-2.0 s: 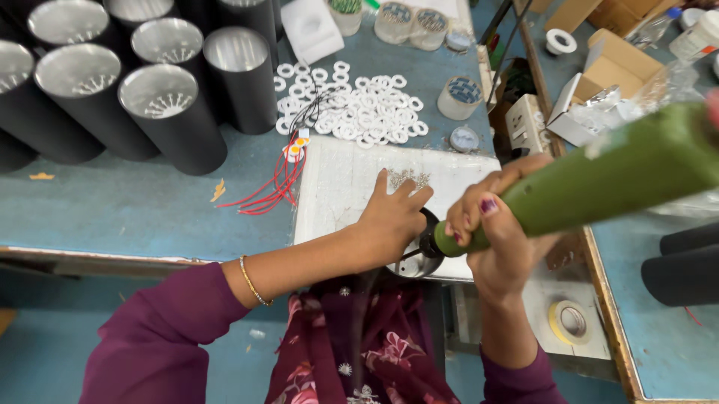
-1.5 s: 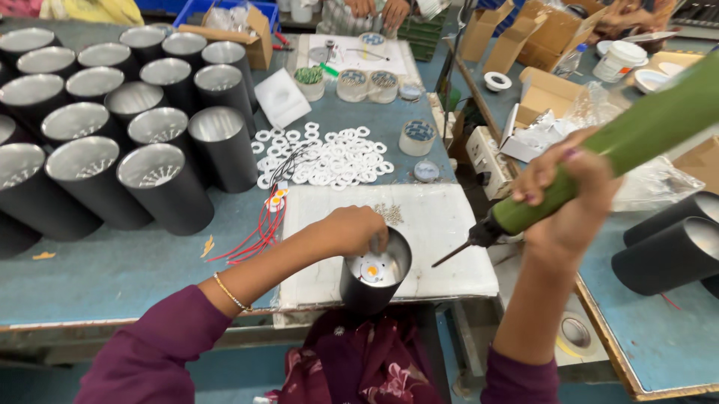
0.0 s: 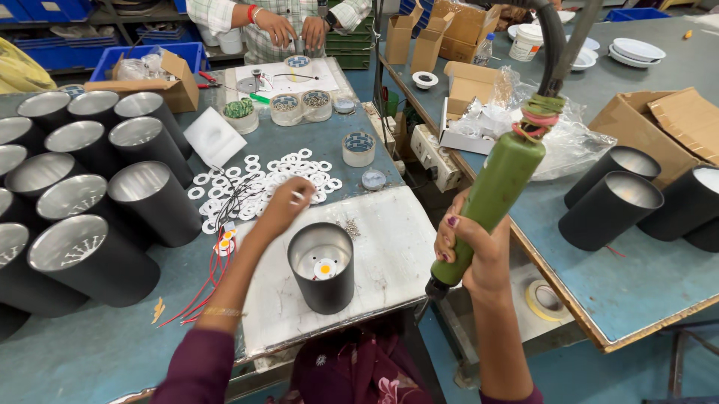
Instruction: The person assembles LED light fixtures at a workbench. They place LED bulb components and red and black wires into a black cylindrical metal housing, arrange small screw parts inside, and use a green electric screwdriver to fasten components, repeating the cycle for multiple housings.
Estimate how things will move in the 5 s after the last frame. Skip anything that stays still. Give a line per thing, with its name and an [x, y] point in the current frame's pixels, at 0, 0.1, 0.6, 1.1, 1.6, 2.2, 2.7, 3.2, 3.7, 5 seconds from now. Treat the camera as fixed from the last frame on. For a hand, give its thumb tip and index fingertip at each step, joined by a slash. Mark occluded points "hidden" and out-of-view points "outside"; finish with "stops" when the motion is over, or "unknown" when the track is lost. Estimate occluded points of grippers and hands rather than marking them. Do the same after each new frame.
green electric screwdriver: [490, 202] [494, 202] [497, 211] [486, 215] [478, 214] [501, 209] [424, 168] [379, 196] [368, 206] [343, 187]
black cylindrical housing: [322, 269] [322, 269] [322, 269] [322, 269] [322, 269] [317, 263] [300, 268] [289, 282] [304, 270] [309, 269]
left hand: [314, 194]/[315, 191] [280, 193]/[280, 190] [372, 361]/[375, 349] [374, 357]/[373, 348] [376, 357]/[370, 346] [354, 280]/[280, 249] [341, 286]/[261, 233] [307, 298]/[300, 258] [297, 273]/[302, 264] [304, 277]/[308, 266]
right hand: [455, 219]/[457, 211] [459, 219]/[461, 211] [455, 245]/[449, 231] [449, 250]/[442, 235] [441, 248]/[437, 234] [500, 214]/[478, 213] [424, 146]/[420, 147] [370, 176]/[374, 175] [375, 191]/[374, 186] [327, 182]/[336, 178]

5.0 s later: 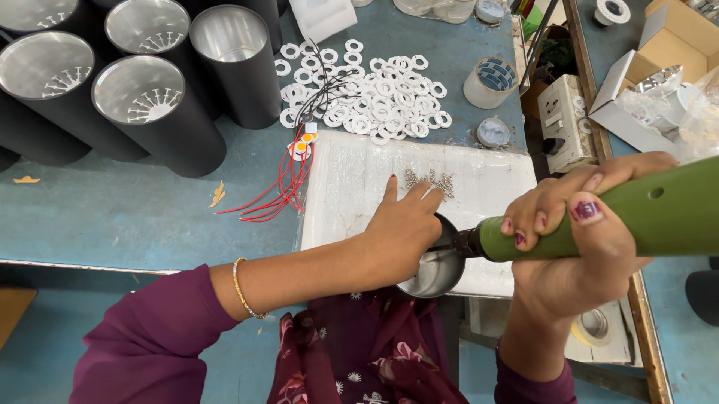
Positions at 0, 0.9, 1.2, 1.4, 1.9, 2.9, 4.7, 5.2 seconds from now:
green electric screwdriver: [618, 222] [630, 219] [539, 204] [490, 188] [525, 254] [440, 295] hidden hidden
black cylindrical housing: [429, 261] [406, 273] [388, 256] [382, 246] [381, 268] [358, 269] outside hidden
left hand: [407, 255]/[416, 242] [414, 244]/[443, 232] [394, 231]/[435, 216] [390, 230]/[429, 218] [387, 243]/[427, 231] [377, 242]/[415, 228] [381, 289]/[388, 263] [182, 171]/[88, 149]
right hand: [588, 201]/[597, 192] [543, 196]/[560, 190] [514, 192]/[531, 179] [500, 187]/[511, 180] [531, 245]/[542, 220] [463, 273]/[481, 245] outside unknown

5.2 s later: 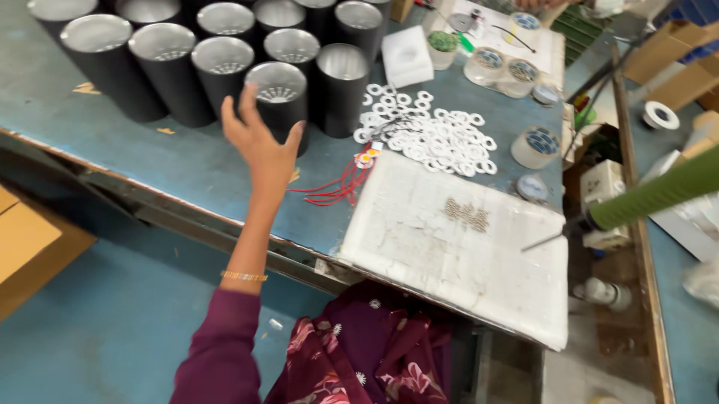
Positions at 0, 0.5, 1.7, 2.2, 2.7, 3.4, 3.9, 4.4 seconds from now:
black cylindrical housing: [280, 107] [293, 151] [463, 237] [463, 237] [463, 237] [463, 237] [466, 238] [464, 257]
LED chip with red and black wires: hidden hidden [368, 151] [472, 243] [496, 252] [542, 198] [490, 222] [470, 261]
left hand: [299, 129]/[257, 96] [262, 151]/[253, 155] [364, 143]/[360, 138] [421, 236]/[431, 218] [437, 247]/[456, 228] [447, 177]/[449, 171] [448, 208]/[442, 209] [445, 228]/[442, 228]

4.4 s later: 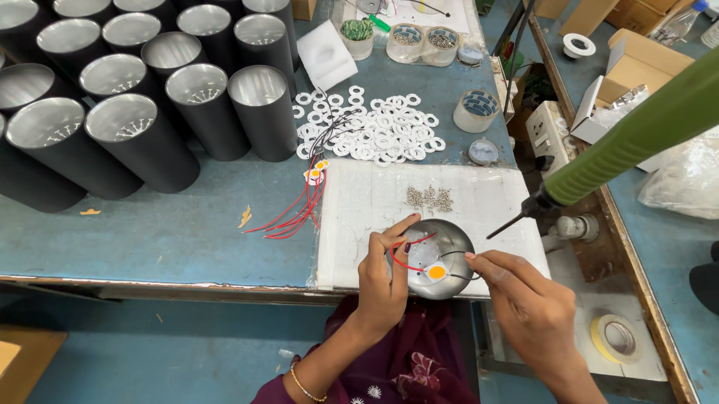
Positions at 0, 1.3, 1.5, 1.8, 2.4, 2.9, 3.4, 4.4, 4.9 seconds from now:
black cylindrical housing: [434, 259] [422, 259] [424, 263] [424, 264] [429, 260] [424, 262] [422, 262] [432, 251] [419, 268]
LED chip with red and black wires: [437, 272] [443, 244] [440, 245] [433, 248] [444, 242] [443, 249] [444, 255] [431, 243] [416, 257]
left hand: [404, 243]/[402, 245] [398, 245]/[397, 223] [401, 244]/[402, 216] [403, 247]/[406, 223] [419, 252]/[422, 246] [410, 263]/[407, 249] [417, 258]/[421, 252] [404, 256]/[402, 249] [406, 267]/[406, 251]
right hand: [490, 271]/[473, 254] [437, 257]/[442, 245] [439, 260]/[442, 248] [440, 261]/[443, 249] [446, 263]/[459, 267] [448, 263]/[459, 266] [451, 263]/[457, 267] [447, 261]/[444, 256] [433, 270]/[443, 267]

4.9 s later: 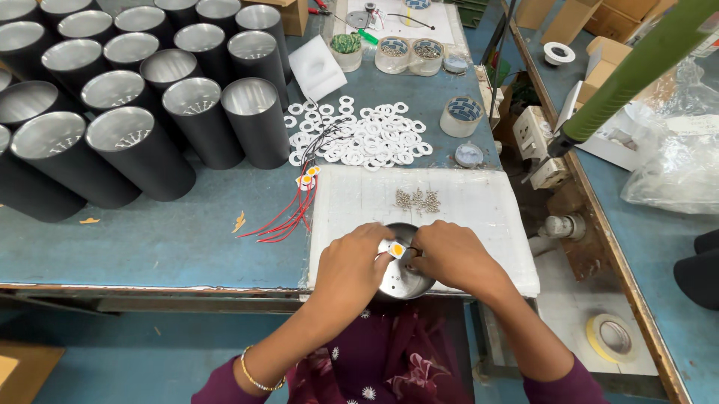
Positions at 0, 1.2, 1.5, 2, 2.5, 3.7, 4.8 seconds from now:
LED chip with red and black wires: [397, 249] [396, 235] [398, 231] [397, 230] [397, 230] [393, 228] [380, 224]
small paste applicator stick: hidden hidden hidden hidden hidden [480, 150] [400, 227]
left hand: [386, 257]/[386, 242] [385, 240]/[389, 235] [386, 237]/[390, 233] [386, 236]/[389, 233] [385, 236]/[389, 233] [385, 235]/[388, 226] [370, 224]/[383, 232]
right hand: [414, 262]/[424, 259] [479, 157]/[485, 155] [485, 157]/[484, 151] [485, 147]/[481, 146] [479, 152]/[472, 148] [490, 145]/[486, 146] [417, 249]/[419, 241]

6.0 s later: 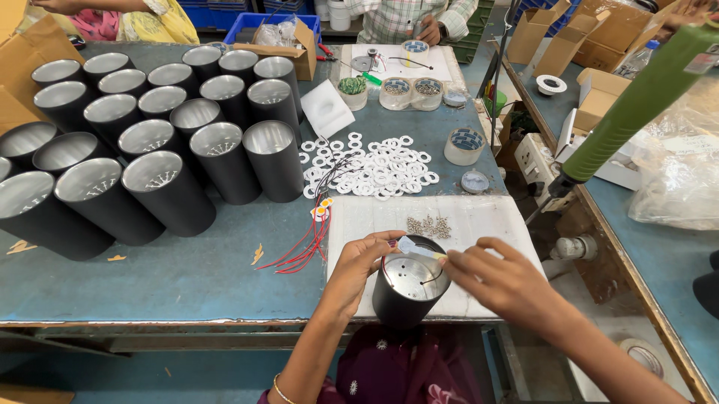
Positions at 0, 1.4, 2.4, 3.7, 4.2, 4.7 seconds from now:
black cylindrical housing: [410, 282] [412, 276] [412, 280] [421, 313] stops
LED chip with red and black wires: [399, 245] [418, 256] [418, 259] [417, 301] stops
left hand: [389, 245]/[404, 239] [404, 263]/[410, 256] [403, 265]/[399, 263] [391, 307]/[395, 300] [391, 306]/[395, 295] [390, 302]/[398, 291]
right hand: [466, 277]/[446, 259] [455, 268]/[446, 252] [436, 270]/[435, 263] [435, 307]/[430, 301] [434, 305]/[432, 296] [428, 307]/[426, 291]

